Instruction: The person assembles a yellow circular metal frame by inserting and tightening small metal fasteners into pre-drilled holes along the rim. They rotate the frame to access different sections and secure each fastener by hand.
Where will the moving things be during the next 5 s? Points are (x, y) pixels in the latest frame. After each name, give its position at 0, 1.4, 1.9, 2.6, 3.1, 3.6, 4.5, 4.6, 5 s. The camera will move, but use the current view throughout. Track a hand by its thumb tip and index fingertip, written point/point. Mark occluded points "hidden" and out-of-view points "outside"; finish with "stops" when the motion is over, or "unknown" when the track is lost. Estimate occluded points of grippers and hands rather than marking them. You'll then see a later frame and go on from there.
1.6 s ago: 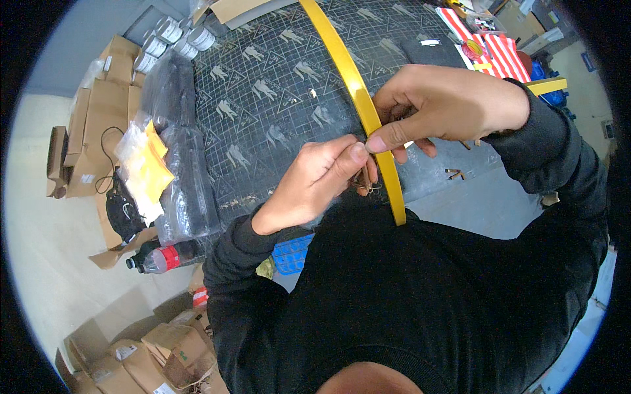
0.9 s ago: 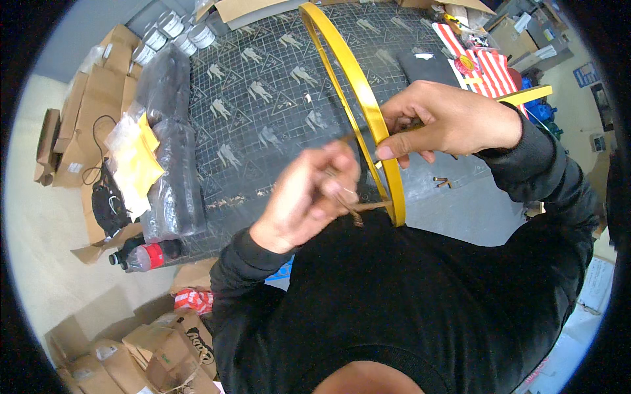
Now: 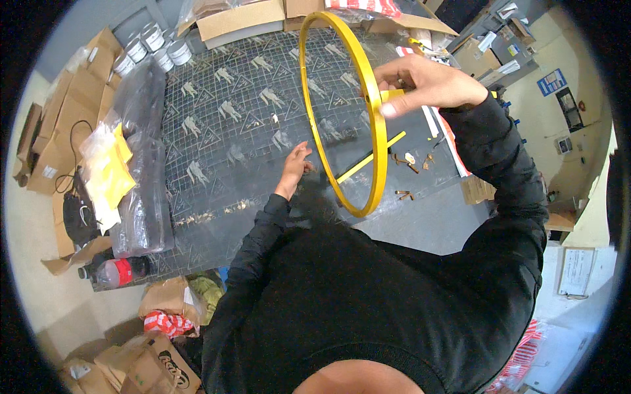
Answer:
yellow circular metal frame with legs: (344, 114) (259, 111) (298, 136) (324, 161) (312, 161) (314, 163) (301, 129) (300, 131) (286, 130)
left hand: (302, 147)/(307, 145) (95, 125)/(102, 136) (130, 119)/(142, 125) (162, 123)/(166, 129) (153, 155)/(159, 157) (151, 162)/(158, 169) (162, 157)/(169, 150) (175, 168)/(184, 161) (181, 192)/(188, 187)
right hand: (378, 111)/(374, 101) (423, 33)/(386, 30) (408, 90)/(383, 85) (425, 112)/(389, 121) (417, 111)/(379, 135) (413, 117)/(381, 146) (390, 49)/(367, 62) (380, 46)/(358, 57) (361, 148)/(360, 139)

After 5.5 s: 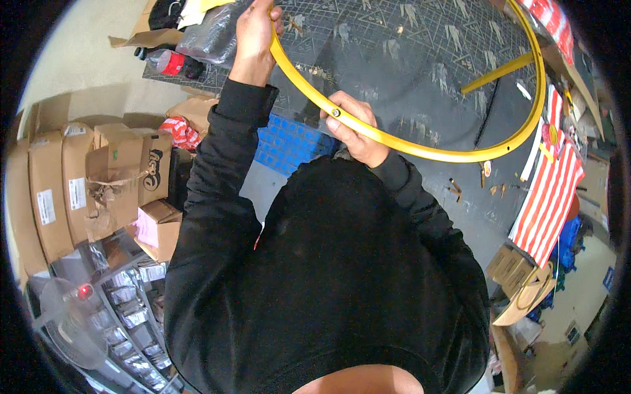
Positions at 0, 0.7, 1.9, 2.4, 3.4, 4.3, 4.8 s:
yellow circular metal frame with legs: (406, 63) (407, 61) (387, 40) (378, 45) (391, 26) (405, 19) (386, 23)
rusty hex key: hidden hidden (283, 12) (283, 15) outside (311, 5) hidden
left hand: outside/(278, 0) outside outside outside outside outside outside
right hand: (325, 122)/(324, 112) (333, 104)/(348, 94) (347, 74)/(334, 71) (330, 87)/(322, 74) (336, 81)/(328, 68) (356, 85)/(354, 76) (393, 93)/(351, 85)

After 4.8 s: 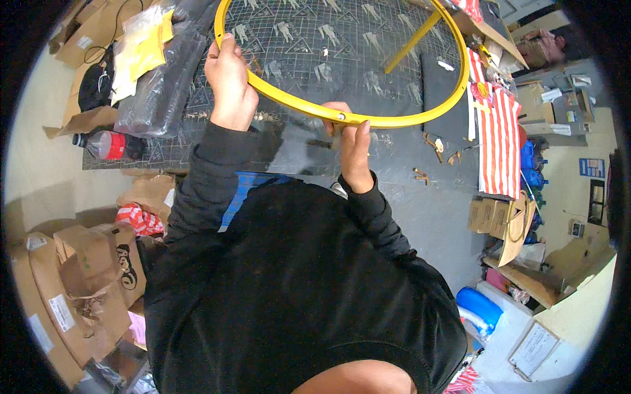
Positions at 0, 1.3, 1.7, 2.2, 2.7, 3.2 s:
yellow circular metal frame with legs: (342, 53) (347, 66) (357, 60) (353, 75) (356, 86) (357, 92)
rusty hex key: hidden hidden hidden (310, 127) (318, 104) (331, 128)
left hand: (229, 36)/(232, 37) (231, 45)/(237, 44) (206, 52)/(205, 41) (304, 124)/(322, 111) (316, 123)/(309, 115) (324, 135)/(313, 131)
right hand: (372, 118)/(321, 120) (354, 122)/(325, 133) (349, 124)/(329, 135) stops

